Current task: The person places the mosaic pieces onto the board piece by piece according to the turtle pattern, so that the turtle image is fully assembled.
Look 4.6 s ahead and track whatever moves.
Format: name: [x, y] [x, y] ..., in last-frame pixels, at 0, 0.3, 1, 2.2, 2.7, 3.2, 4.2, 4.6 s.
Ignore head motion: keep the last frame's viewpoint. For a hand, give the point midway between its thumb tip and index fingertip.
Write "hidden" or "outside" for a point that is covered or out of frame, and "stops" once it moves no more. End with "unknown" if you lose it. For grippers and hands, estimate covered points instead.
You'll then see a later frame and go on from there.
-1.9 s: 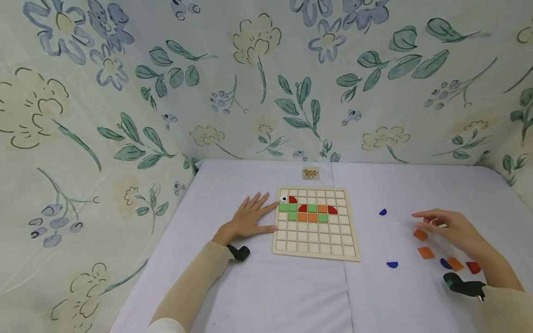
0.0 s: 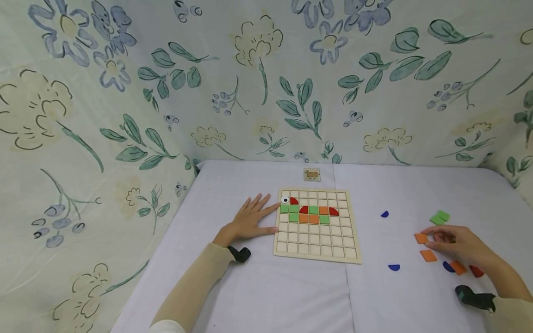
orange square tile: [421, 238] [420, 236] [395, 225] [344, 221] [337, 220] stops
right hand: [429, 241] [427, 239] [404, 229] [351, 223] [344, 222] [343, 222] [377, 209] [390, 213]

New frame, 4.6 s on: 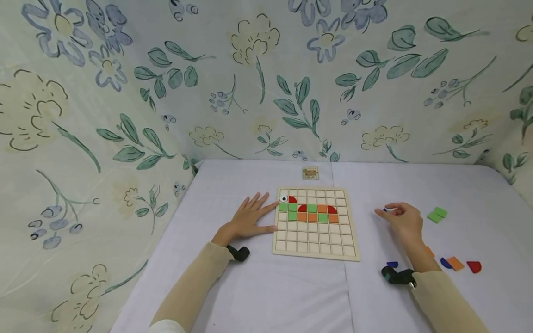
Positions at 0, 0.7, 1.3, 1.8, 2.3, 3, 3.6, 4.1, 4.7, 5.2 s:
blue semicircle tile: [385, 210] [384, 210] [383, 210] [381, 209] [378, 209] [375, 208] [354, 211] [345, 216] stops
right hand: [387, 211] [390, 214] [389, 215] [388, 214] [386, 213] [382, 212] [362, 214] [352, 219] [350, 220] [358, 217]

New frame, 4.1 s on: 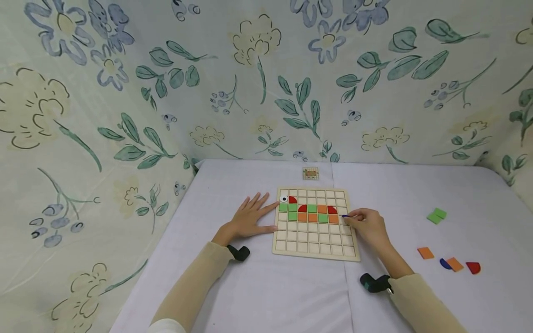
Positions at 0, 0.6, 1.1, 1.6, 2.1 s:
right hand: [352, 219] [350, 221] [358, 218] [398, 220] [456, 236]

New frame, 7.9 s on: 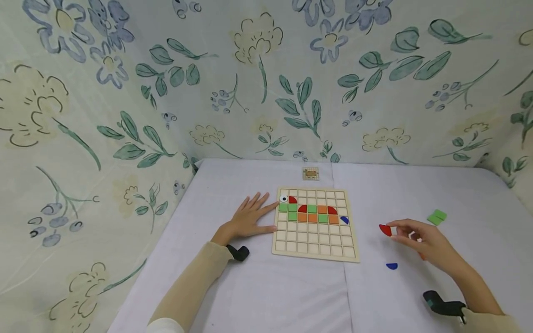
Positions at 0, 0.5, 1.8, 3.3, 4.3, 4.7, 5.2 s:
red quarter-circle tile: [386, 229] [345, 223] [297, 223] [293, 225] stops
right hand: [395, 233] [353, 227] [304, 225] [299, 227] [325, 221] [364, 225] [400, 232]

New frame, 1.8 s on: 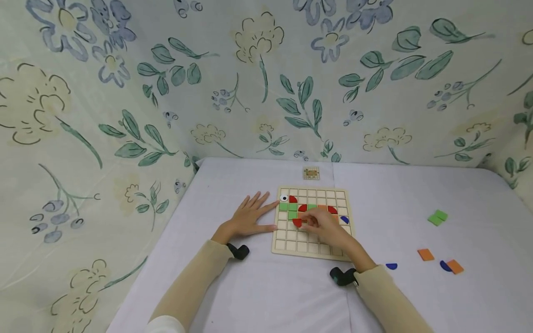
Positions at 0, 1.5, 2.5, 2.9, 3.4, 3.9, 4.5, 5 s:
right hand: [304, 225] [299, 227] [325, 221] [364, 225] [401, 232] [426, 245] [433, 256] [433, 259]

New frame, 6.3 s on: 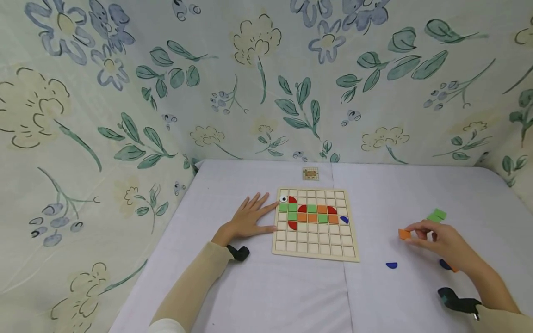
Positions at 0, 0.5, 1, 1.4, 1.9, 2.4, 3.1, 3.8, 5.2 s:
orange square tile: [405, 235] [374, 226] [340, 221] [319, 220] [306, 224] [303, 225] stops
right hand: [412, 238] [380, 229] [346, 225] [325, 224] [310, 226] [308, 228] [306, 228] [329, 218] [436, 218]

